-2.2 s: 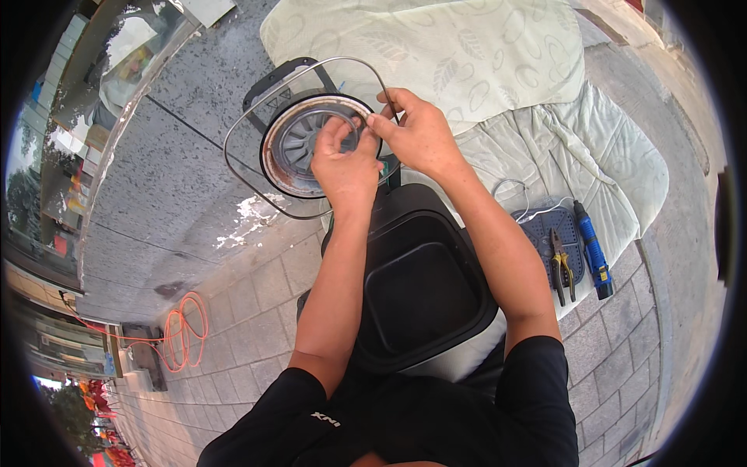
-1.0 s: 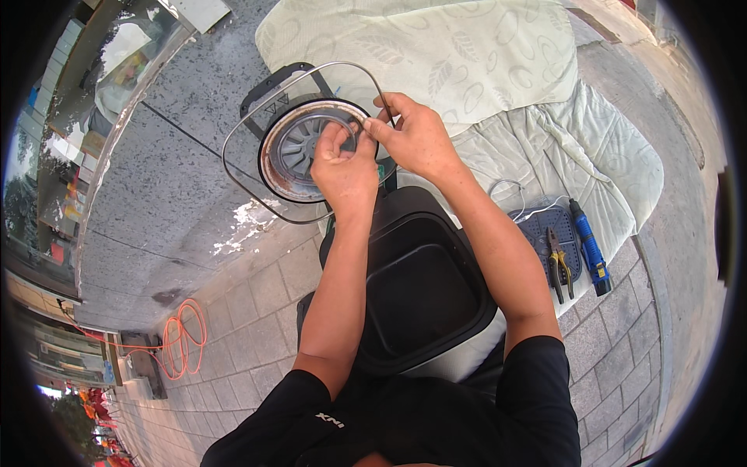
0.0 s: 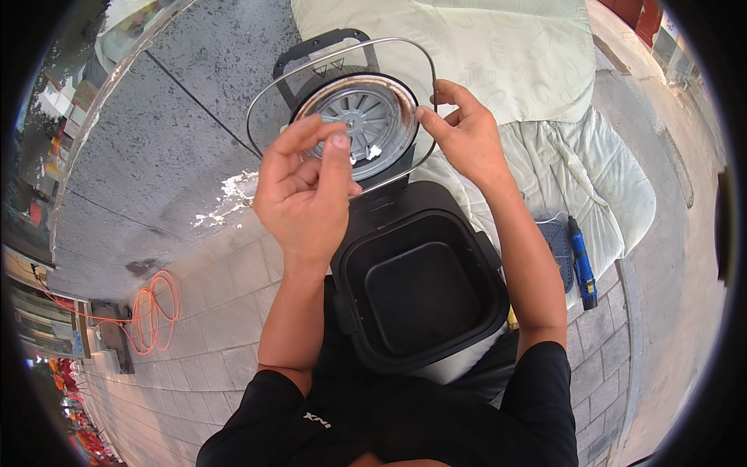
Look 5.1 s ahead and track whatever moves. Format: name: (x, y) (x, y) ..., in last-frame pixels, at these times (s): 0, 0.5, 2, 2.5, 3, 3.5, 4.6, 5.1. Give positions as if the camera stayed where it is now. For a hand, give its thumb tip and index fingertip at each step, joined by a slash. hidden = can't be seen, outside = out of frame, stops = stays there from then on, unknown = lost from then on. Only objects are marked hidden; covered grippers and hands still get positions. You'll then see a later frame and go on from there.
glass air fryer lid with black motor assembly: (348, 119) (388, 117) (325, 120) (338, 119) (336, 112) stops
left hand: (331, 143)/(306, 123) (233, 147)/(234, 133) (266, 146)/(288, 129) (272, 146)/(290, 127) (277, 146)/(291, 126) (280, 150)/(292, 128) stops
right hand: (422, 113)/(436, 91) (424, 152)/(403, 117) (409, 179)/(396, 152) (411, 182)/(399, 157) (427, 166)/(413, 135) (433, 144)/(422, 99) (429, 147)/(418, 106) (426, 153)/(416, 115)

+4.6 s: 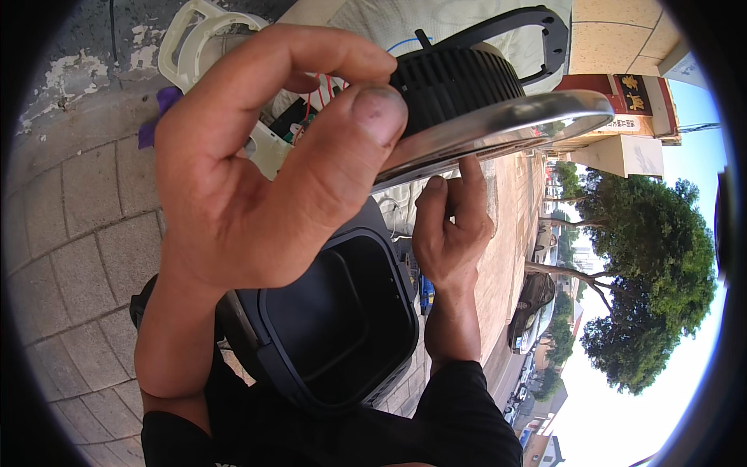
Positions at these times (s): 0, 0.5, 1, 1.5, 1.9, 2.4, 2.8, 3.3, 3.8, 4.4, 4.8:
glass air fryer lid with black motor assembly: (465, 114) (466, 116) (466, 117) (470, 116) (462, 117) (453, 146) (446, 172) (430, 304) (374, 341) stops
cream plastic housing frame: (201, 39) (201, 39) (201, 39) (201, 39) (201, 39) (201, 39) (201, 39) (201, 39) (201, 39) (264, 69) (264, 68)
left hand: (354, 116)/(358, 55) (351, 115)/(358, 55) (353, 116)/(363, 58) (353, 116)/(368, 59) (352, 111)/(364, 62) (407, 174)/(418, 115) (397, 242)/(411, 199) (268, 327)/(304, 238) (253, 213)/(251, 194) (229, 58)/(194, 26) (225, 45)/(206, 19)
right hand: (438, 185)/(462, 140) (429, 189)/(450, 144) (424, 190)/(442, 147) (420, 192)/(437, 149) (442, 203)/(447, 169) (560, 195)/(561, 175) (585, 131)/(584, 86) (521, 318)/(519, 295) (424, 373)/(424, 373) (416, 378)/(414, 372) (420, 381)/(418, 374)

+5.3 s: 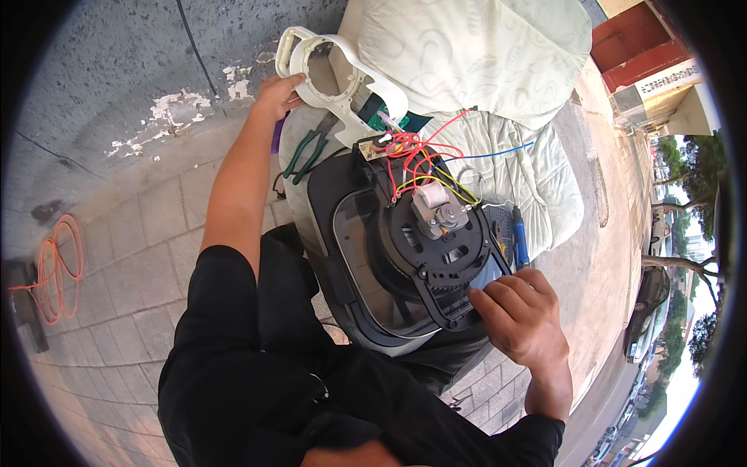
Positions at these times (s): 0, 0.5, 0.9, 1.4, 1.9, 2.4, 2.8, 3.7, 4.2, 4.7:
cream plastic housing frame: (336, 77) (321, 51) (377, 35) (429, 55) (409, 51) (394, 58) (385, 66) (427, 64) (478, 76) (412, 37)
left hand: (305, 75)/(295, 76) (271, 46)/(264, 43) (311, 13)/outside (372, 11)/outside (361, 16)/outside (362, 33)/(353, 0) (381, 36)/(369, 27) (419, 40)/(397, 20) (418, 53)/(409, 19) (383, 27)/(352, 3)
right hand: (488, 308)/(481, 293) (490, 309)/(480, 294) (476, 317)/(467, 300) (466, 320)/(460, 301) (462, 324)/(460, 305) (461, 184)/(456, 192) (433, 176)/(435, 187) (438, 184)/(432, 185) (430, 181)/(428, 184) (437, 173)/(429, 175)

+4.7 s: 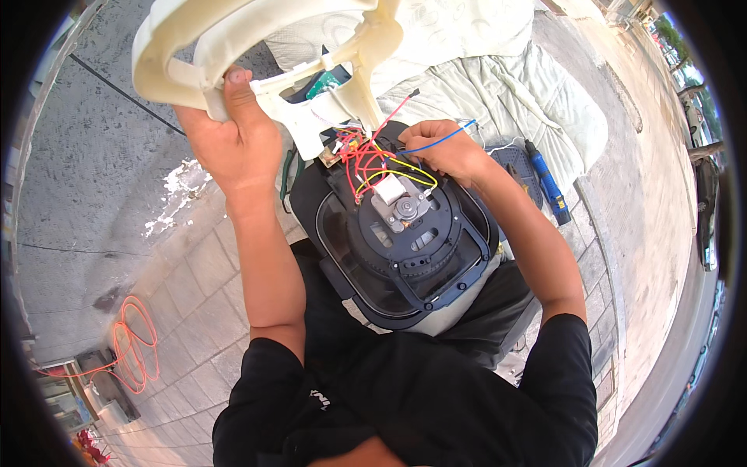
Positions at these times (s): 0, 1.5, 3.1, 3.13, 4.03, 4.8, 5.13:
cream plastic housing frame: (280, 53) (305, 38) (354, 38) (357, 38) (340, 60) (343, 81) (343, 81)
left hand: (242, 68)/(216, 64) (248, 73)/(216, 66) (321, 75)/(311, 60) (322, 73)/(312, 60) (312, 75)/(303, 72) (304, 125)/(299, 119) (302, 133)/(300, 128)
right hand: (406, 145)/(402, 149) (398, 151)/(388, 140) (413, 145)/(407, 145) (413, 145)/(407, 145) (416, 152)/(407, 152) (411, 155)/(409, 161) (416, 154)/(414, 163)

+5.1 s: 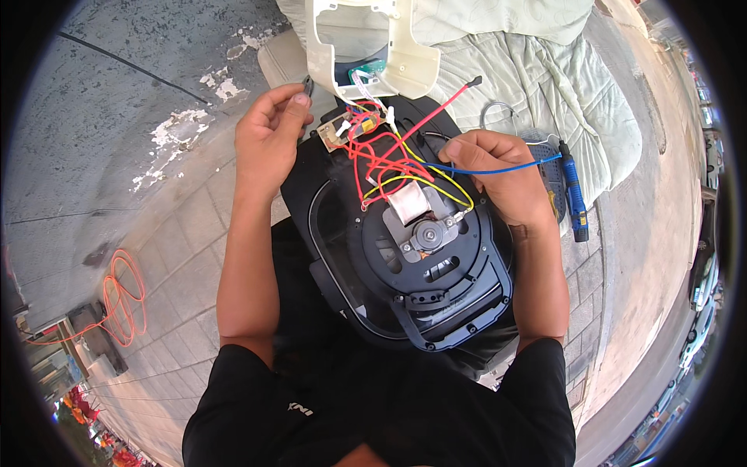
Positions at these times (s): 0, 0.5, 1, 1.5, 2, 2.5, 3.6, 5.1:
blue wire: (496, 170) (496, 170) (496, 170) (496, 170) (496, 170) (496, 170) (496, 170) (508, 198)
left hand: (302, 96)/(302, 88) (300, 101)/(302, 94) (299, 104)/(304, 98) (303, 103)/(305, 97) (310, 108)/(310, 99) (317, 106)/(320, 101) (307, 146)/(326, 126) (459, 196)/(480, 185)
right hand: (448, 147)/(442, 155) (451, 144)/(440, 150) (449, 137)/(441, 148) (444, 134)/(442, 138) (446, 144)/(446, 150) (448, 144)/(444, 149) (493, 162)/(483, 145) (517, 211)/(513, 189)

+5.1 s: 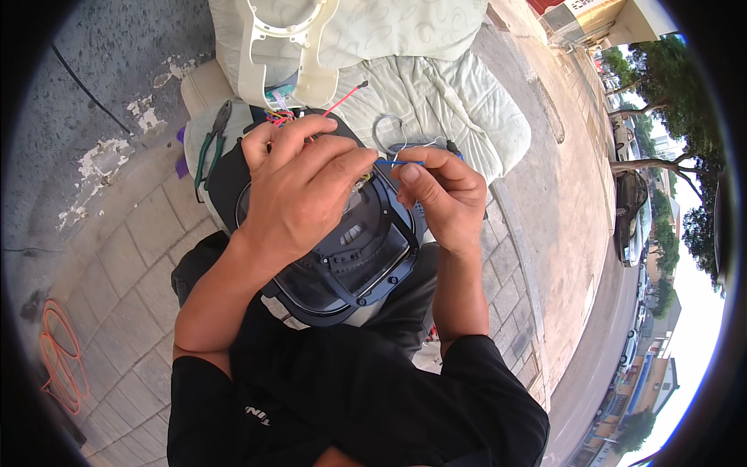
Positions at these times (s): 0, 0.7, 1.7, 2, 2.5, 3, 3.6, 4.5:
blue wire: (394, 162) (386, 147) (382, 168) (382, 167) (378, 138) (374, 134) (360, 135) (353, 149)
looped red wire: hidden hidden hidden hidden (252, 176) (252, 205) stops
left hand: (356, 167)/(370, 151) (335, 155)/(345, 143) (346, 175)/(361, 161) (287, 154)/(289, 134) (240, 126)/(239, 108) (241, 152)/(243, 111) (260, 147)/(259, 124) (255, 164)/(254, 144)
right hand: (404, 172)/(398, 158) (528, 179)/(515, 181) (396, 182)/(396, 163) (426, 164)/(418, 166) (430, 116)/(418, 123) (423, 106)/(410, 115) (391, 104)/(383, 113) (327, 103)/(329, 96)

